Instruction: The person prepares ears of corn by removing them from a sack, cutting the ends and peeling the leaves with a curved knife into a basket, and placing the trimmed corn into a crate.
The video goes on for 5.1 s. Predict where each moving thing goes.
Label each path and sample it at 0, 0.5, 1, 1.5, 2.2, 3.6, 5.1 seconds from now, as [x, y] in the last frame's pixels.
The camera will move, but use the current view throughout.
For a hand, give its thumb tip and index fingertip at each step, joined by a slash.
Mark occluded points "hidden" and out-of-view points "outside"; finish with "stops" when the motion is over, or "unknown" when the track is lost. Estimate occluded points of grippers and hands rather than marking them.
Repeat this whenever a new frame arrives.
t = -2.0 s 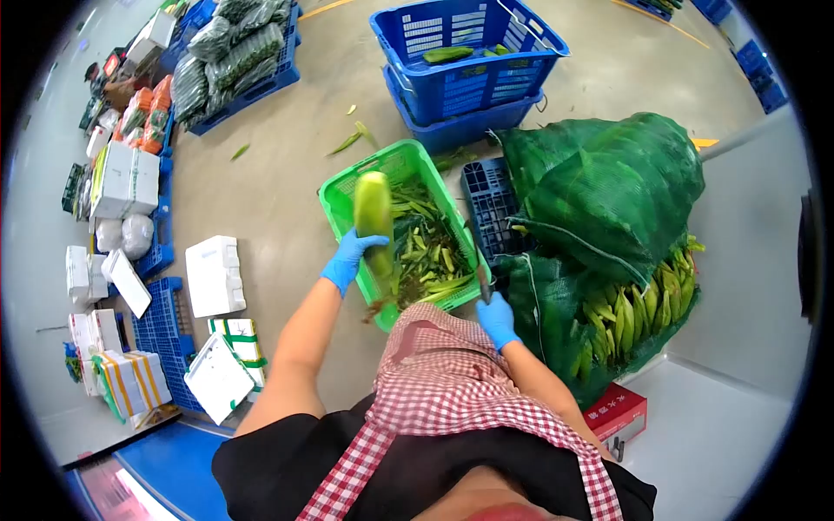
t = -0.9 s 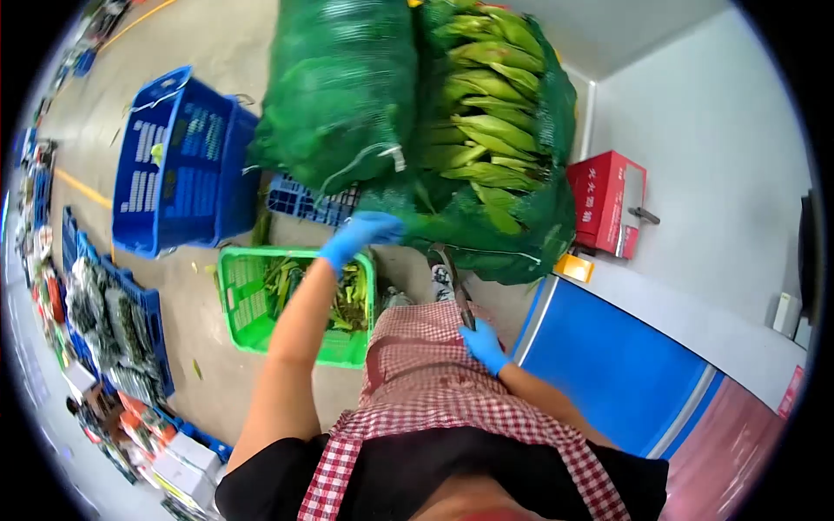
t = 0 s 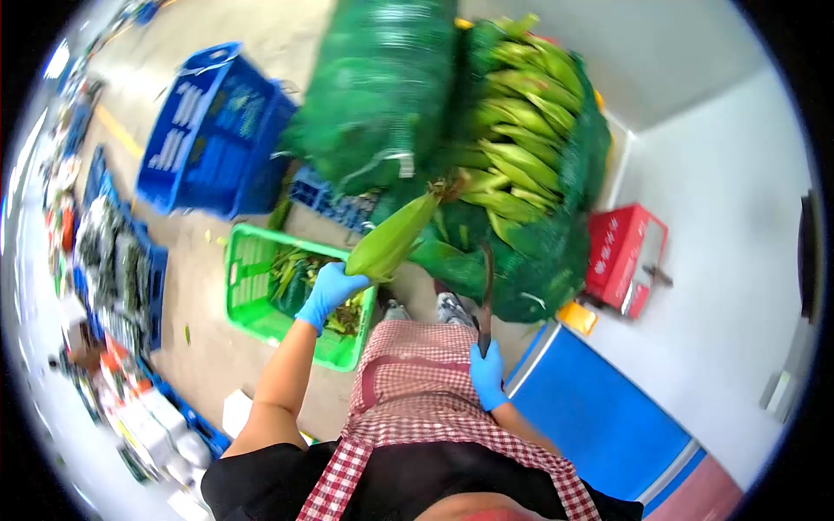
curved knife: [486, 297] [304, 313] [118, 264] [317, 277] [496, 334] [260, 312] [415, 299]
ear of corn: [394, 238] [201, 357] [146, 333] [142, 249] hidden hidden hidden
ear of corn: hidden hidden hidden hidden [460, 261] [227, 350] [134, 162]
left hand: [367, 280]/[363, 275] [214, 399]/[221, 399] [149, 332]/[145, 326] [133, 258]/[139, 245] [446, 250]/[448, 248] [233, 388]/[227, 358] [202, 190]/[204, 182]
right hand: [474, 343]/[479, 343] [330, 337]/[340, 327] [147, 325]/[157, 325] [337, 311]/[351, 310] [467, 370]/[468, 375] [256, 328]/[260, 317] [419, 341]/[426, 345]

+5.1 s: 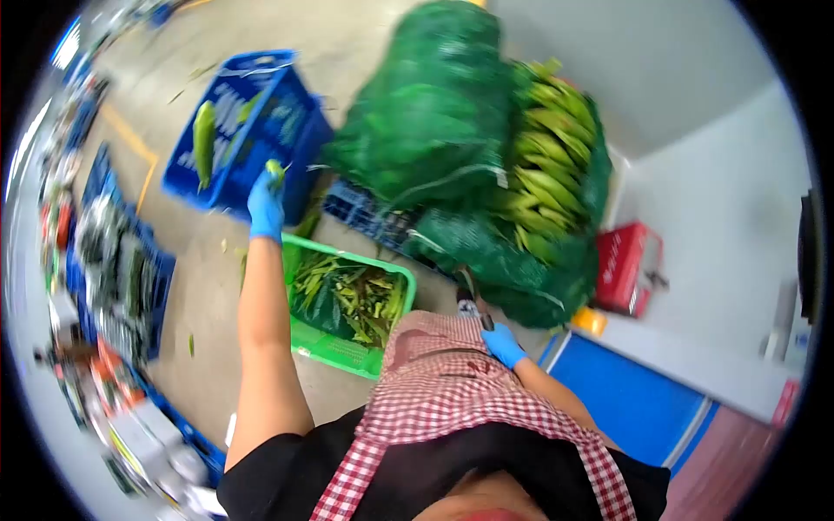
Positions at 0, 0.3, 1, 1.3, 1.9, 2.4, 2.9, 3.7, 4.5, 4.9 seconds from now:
curved knife: [476, 297] [509, 314] [543, 339] [545, 339] [437, 241] [341, 284] [350, 313] [520, 322] [542, 330] [440, 256]
ear of corn: [540, 224] [540, 224] [551, 228] [528, 243] [344, 271] [245, 382] [245, 333] hidden hidden hidden
ear of corn: hidden [503, 201] [503, 201] [503, 201] [503, 201] [503, 201] [503, 201] [503, 201] [530, 196] [349, 273]
corn husk leaf: [275, 171] [371, 299] hidden hidden hidden hidden hidden hidden hidden hidden
left hand: [280, 183]/[281, 175] [334, 262]/[333, 257] [542, 224]/[540, 215] [519, 257]/[512, 240] [349, 323]/[326, 285] [257, 398]/[242, 376] [242, 327]/[232, 325] [515, 218]/[515, 211] [530, 226]/[524, 194] [345, 322]/[334, 293]
right hand: [481, 333]/[485, 337] [505, 344]/[503, 353] [524, 369]/[525, 372] [524, 367]/[523, 372] [452, 294]/[459, 287] [371, 312]/[380, 303] [377, 339]/[385, 330] [511, 361]/[512, 365] [517, 364]/[518, 367] [455, 313]/[462, 309]

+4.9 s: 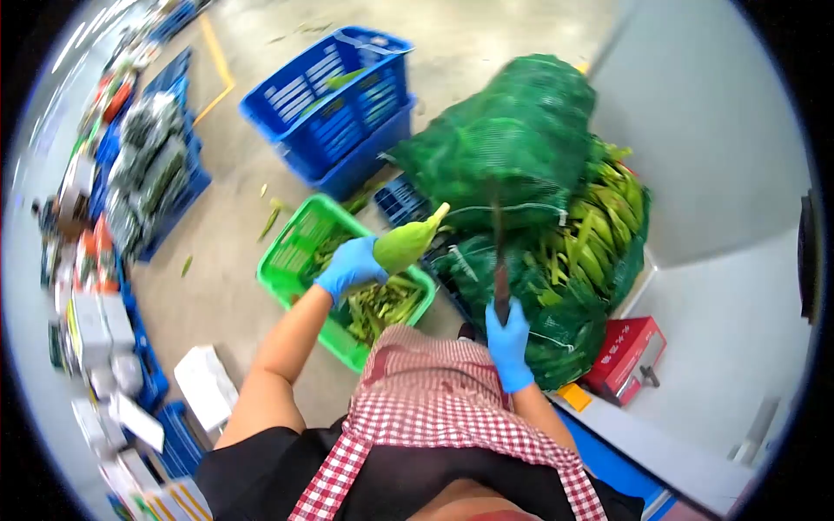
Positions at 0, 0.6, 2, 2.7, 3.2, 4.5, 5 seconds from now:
curved knife: [499, 254] [388, 196] [561, 316] [597, 307] [420, 283] [485, 318] [594, 285]
ear of corn: [404, 244] [255, 273] hidden hidden hidden hidden hidden
ear of corn: hidden hidden [550, 293] [562, 236] [331, 280] [336, 68] hidden
left hand: [389, 279]/[387, 251] [244, 279]/[242, 271] [543, 294]/[548, 283] [547, 282]/[544, 243] [326, 324]/[318, 290] [384, 112]/[393, 115] [572, 282]/[569, 281]
right hand: [493, 309]/[500, 308] [374, 270]/[382, 267] [550, 339]/[552, 345] [574, 334]/[576, 336] [442, 307]/[450, 301] [483, 352]/[486, 354] [578, 304]/[577, 310]

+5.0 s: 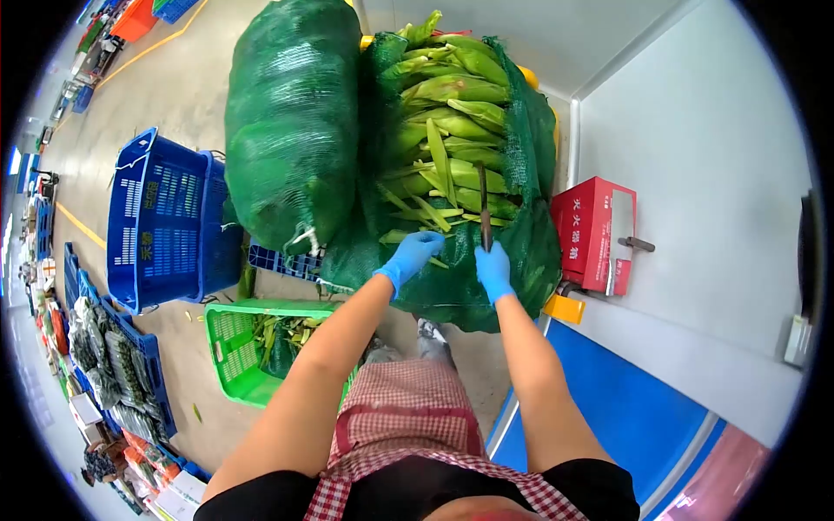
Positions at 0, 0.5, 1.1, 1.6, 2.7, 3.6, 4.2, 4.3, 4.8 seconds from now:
curved knife: [485, 211] [509, 257] [503, 319] [232, 363] [269, 356] [493, 358] [485, 354] [473, 348] [230, 392]
ear of corn: [480, 202] [474, 200] [434, 246] [223, 390] [125, 355] hidden hidden hidden hidden
ear of corn: hidden hidden [407, 190] hidden hidden [421, 181] [388, 219] [308, 253] [206, 420]
left hand: [440, 245]/[439, 241] [455, 208]/[470, 180] [424, 278]/[418, 254] [225, 429]/[220, 410] [126, 364]/[127, 355] [413, 194]/[409, 169] [397, 257]/[373, 216] [338, 292]/[305, 243] [220, 423]/[218, 411]
right hand: [477, 249]/[483, 253] [491, 298]/[493, 300] [476, 369]/[479, 371] [259, 417]/[266, 407] [300, 391]/[311, 387] [476, 397]/[478, 399] [464, 398]/[466, 399] [452, 395]/[455, 395] [255, 412]/[259, 400]

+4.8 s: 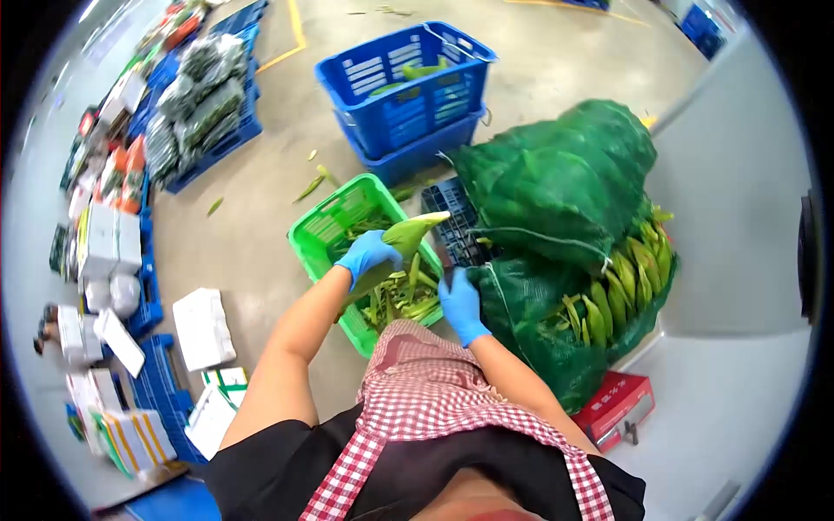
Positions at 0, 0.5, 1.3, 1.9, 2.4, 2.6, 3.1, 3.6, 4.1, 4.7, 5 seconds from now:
curved knife: [443, 258] [506, 189] [529, 326] [578, 404] [686, 386] [684, 351] [659, 353] [649, 289] [451, 269] [424, 165] [427, 273]
ear of corn: [392, 247] [309, 227] [433, 68] hidden hidden hidden hidden hidden hidden hidden hidden
ear of corn: [595, 323] [595, 323] [595, 323] [595, 323] [595, 323] [595, 323] [588, 328] [550, 290] [374, 274] [345, 275] [321, 278]
left hand: [398, 263]/[394, 252] [305, 228]/[301, 220] [471, 151]/[476, 145] [549, 322]/[565, 305] [550, 343]/[545, 333] [588, 326]/[587, 316] [590, 334]/[599, 320] [553, 301]/[553, 293] [370, 300]/[369, 276] [337, 304]/[345, 283] [318, 314]/[322, 283]
right hand: [448, 290]/[456, 287] [406, 240]/[413, 236] [510, 356]/[509, 362] [555, 408]/[551, 410] [660, 389]/[656, 392] [663, 356]/[660, 358] [652, 360]/[647, 359] [621, 320]/[621, 321] [474, 292]/[482, 287] [423, 236]/[429, 232] [461, 311]/[467, 308]

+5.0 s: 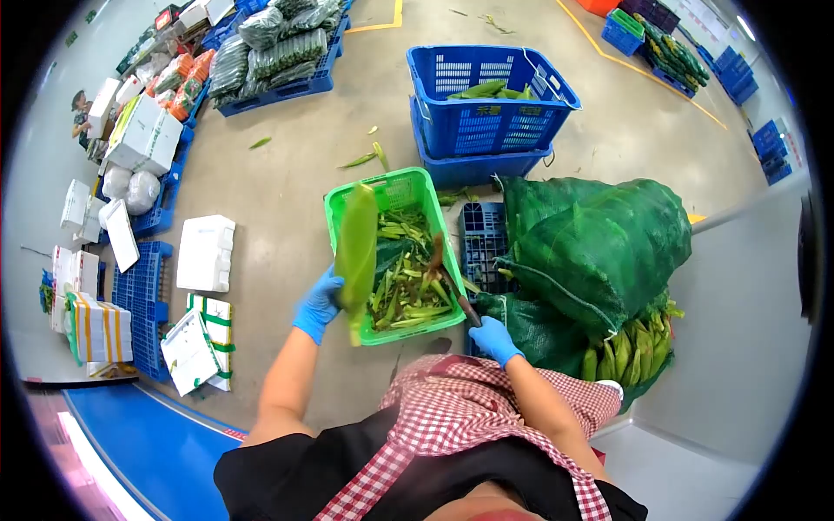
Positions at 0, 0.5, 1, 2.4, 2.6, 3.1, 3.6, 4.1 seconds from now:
curved knife: [452, 283] [447, 268] [526, 327] [655, 372] [586, 291] [469, 290] [589, 209] [480, 291]
ear of corn: [356, 250] [382, 219] [498, 83] hidden hidden hidden hidden hidden
ear of corn: [590, 363] [590, 363] [590, 363] [538, 334] [479, 276] [356, 219] [394, 198] [361, 221]
left hand: [343, 283]/[356, 256] [393, 229]/[380, 211] [495, 112]/[499, 110] [547, 352]/[555, 339] [476, 307]/[493, 284] [338, 247]/[352, 228] [383, 199]/[387, 187] [372, 227]/[365, 215]
right hand: [471, 330]/[477, 329] [449, 290]/[457, 283] [517, 362]/[517, 366] [623, 385]/[621, 388] [566, 333]/[570, 334] [473, 336]/[482, 335] [529, 278]/[533, 279] [475, 329]/[480, 332]

